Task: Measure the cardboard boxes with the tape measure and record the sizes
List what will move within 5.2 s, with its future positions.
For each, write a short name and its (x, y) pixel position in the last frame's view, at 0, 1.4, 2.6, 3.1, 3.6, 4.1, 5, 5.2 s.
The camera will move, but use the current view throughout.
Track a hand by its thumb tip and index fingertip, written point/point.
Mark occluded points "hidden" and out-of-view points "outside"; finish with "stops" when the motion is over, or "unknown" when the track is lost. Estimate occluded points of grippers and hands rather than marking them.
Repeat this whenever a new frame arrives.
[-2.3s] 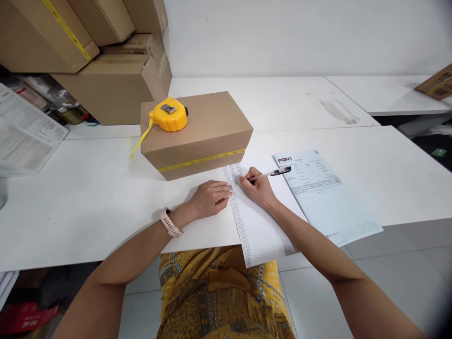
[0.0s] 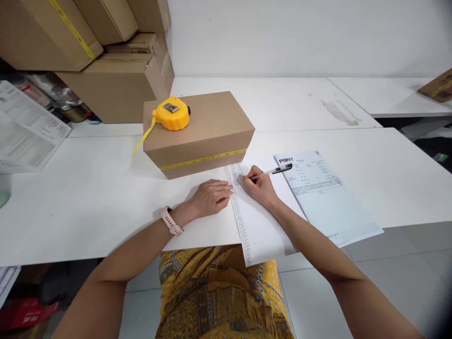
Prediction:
yellow tape measure: (172, 114) (172, 111) (122, 126) (99, 132) (102, 131) (115, 169) (207, 168) (209, 168)
black and clear pen: (272, 171) (276, 204) stops
left hand: (228, 196)/(234, 195) (184, 114)/(168, 103) (103, 100)/(127, 117) (81, 107)/(104, 124) (84, 107)/(107, 125) (106, 166)/(132, 148) (194, 152)/(209, 153) (197, 151)/(210, 154)
right hand: (242, 178)/(251, 181) (282, 161)/(275, 155) (258, 76)/(267, 92) (235, 100)/(245, 109) (222, 108)/(233, 117) (221, 75)/(229, 96) (188, 85)/(191, 105) (187, 94)/(191, 106)

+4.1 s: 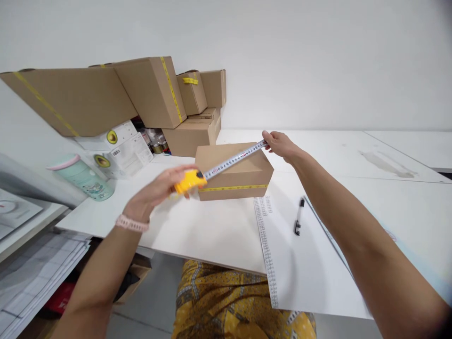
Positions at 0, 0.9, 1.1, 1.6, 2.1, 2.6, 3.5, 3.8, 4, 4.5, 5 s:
yellow tape measure: (189, 181) (245, 189) (246, 189) (250, 190) (257, 196) (255, 198) (226, 191) (196, 198) (198, 199) (194, 173) (240, 223)
small cardboard box with yellow tape: (234, 171) (234, 171) (234, 171) (234, 171) (234, 171) (234, 171) (234, 171) (234, 171) (234, 171) (240, 164) (237, 161)
left hand: (192, 176)/(201, 170) (240, 176)/(247, 179) (242, 175)/(248, 180) (249, 178)/(252, 183) (262, 191)/(255, 184) (262, 196)/(253, 187) (234, 198)/(221, 174) (202, 201)/(192, 182) (202, 202)/(196, 186) (194, 170)/(193, 159) (242, 224)/(243, 206)
right hand: (260, 133)/(265, 145) (237, 137)/(235, 148) (235, 142)/(235, 148) (236, 146)/(234, 144) (236, 146)/(233, 145) (237, 146)/(234, 145) (241, 134)/(240, 133) (265, 134)/(261, 132) (287, 155)/(276, 155) (265, 140)/(269, 136) (262, 138)/(254, 132)

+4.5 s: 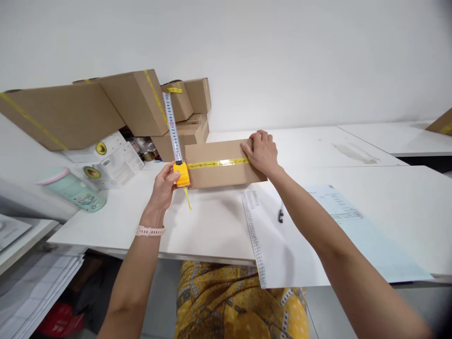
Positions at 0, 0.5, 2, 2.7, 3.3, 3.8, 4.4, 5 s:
yellow tape measure: (182, 175) (225, 215) (228, 200) (222, 211) (233, 289) (239, 274) (207, 170) (223, 159)
black and clear pen: (282, 212) (282, 212) (282, 212) (282, 212) (282, 212) (282, 212) (284, 209) (301, 192)
small cardboard box with yellow tape: (225, 164) (222, 161) (222, 162) (222, 165) (239, 165) stops
left hand: (181, 172)/(181, 163) (226, 214)/(228, 200) (227, 202)/(229, 186) (219, 215)/(223, 195) (228, 302)/(238, 260) (237, 289)/(229, 240) (215, 179)/(213, 164) (229, 161)/(229, 153)
right hand: (244, 140)/(248, 136) (241, 139)/(235, 134) (237, 147)/(226, 139) (242, 148)/(233, 139) (259, 189)/(248, 181) (248, 238)/(240, 235) (280, 193)/(281, 189) (295, 181)/(289, 177)

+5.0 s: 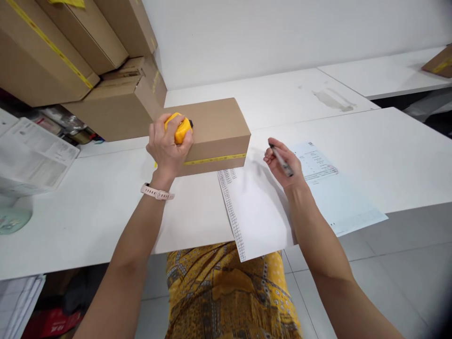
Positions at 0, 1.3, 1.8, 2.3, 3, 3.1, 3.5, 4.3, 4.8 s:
black and clear pen: (280, 160) (258, 162) (258, 163) (255, 166) (256, 164) (257, 164) (256, 165) (257, 164) (261, 163)
left hand: (187, 131)/(184, 119) (224, 187)/(228, 186) stops
right hand: (273, 147)/(266, 142) (228, 171)/(239, 174) (232, 172)/(242, 177) (231, 174)/(241, 178) (232, 174)/(242, 178) (233, 173)/(242, 178) (233, 174)/(242, 177) (235, 174)/(242, 178) (235, 171)/(243, 172)

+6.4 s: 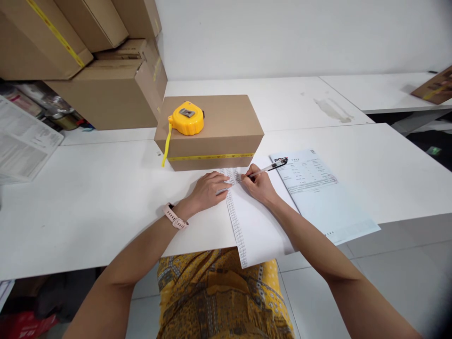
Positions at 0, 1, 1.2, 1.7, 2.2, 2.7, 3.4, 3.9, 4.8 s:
yellow tape measure: (187, 118) (187, 118) (187, 118) (187, 118) (187, 118) (187, 118) (188, 118) (186, 140) (121, 113)
black and clear pen: (268, 168) (268, 168) (268, 167) (268, 167) (268, 167) (281, 177) (263, 179) stops
left hand: (226, 189)/(231, 188) (226, 189)/(231, 187) (226, 190)/(231, 188) (226, 189)/(231, 187) (226, 189)/(231, 188) (226, 189)/(231, 188) (206, 136)/(178, 100) (173, 129)/(190, 130) (105, 95)/(117, 97)
right hand: (241, 177)/(248, 179) (241, 177)/(248, 179) (242, 177)/(248, 179) (243, 177)/(248, 178) (243, 177)/(249, 178) (277, 159)/(274, 158) (278, 162)/(274, 152) (296, 151)/(286, 143) (262, 97)/(265, 108)

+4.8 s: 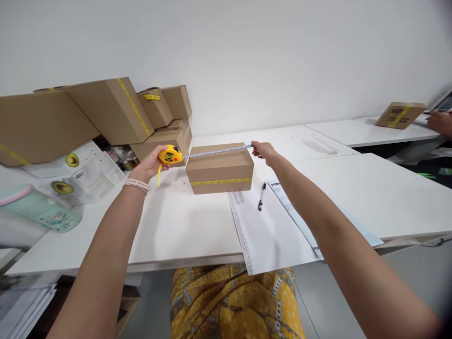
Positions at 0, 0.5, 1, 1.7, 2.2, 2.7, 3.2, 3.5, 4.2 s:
yellow tape measure: (170, 156) (173, 156) (176, 157) (174, 158) (177, 158) (176, 155) (220, 205) (223, 187) (227, 187)
left hand: (169, 148)/(172, 148) (173, 147)/(176, 150) (175, 148)/(179, 151) (174, 150)/(177, 154) (176, 149)/(180, 153) (176, 149)/(179, 152) (218, 193)/(227, 198) (221, 172)/(226, 178) (226, 170)/(230, 178)
right hand: (252, 142)/(254, 148) (247, 150)/(249, 154) (246, 148)/(248, 158) (247, 148)/(248, 156) (248, 148)/(248, 155) (248, 145)/(249, 151) (231, 129)/(227, 139) (228, 134)/(224, 141) (222, 146)/(221, 144)

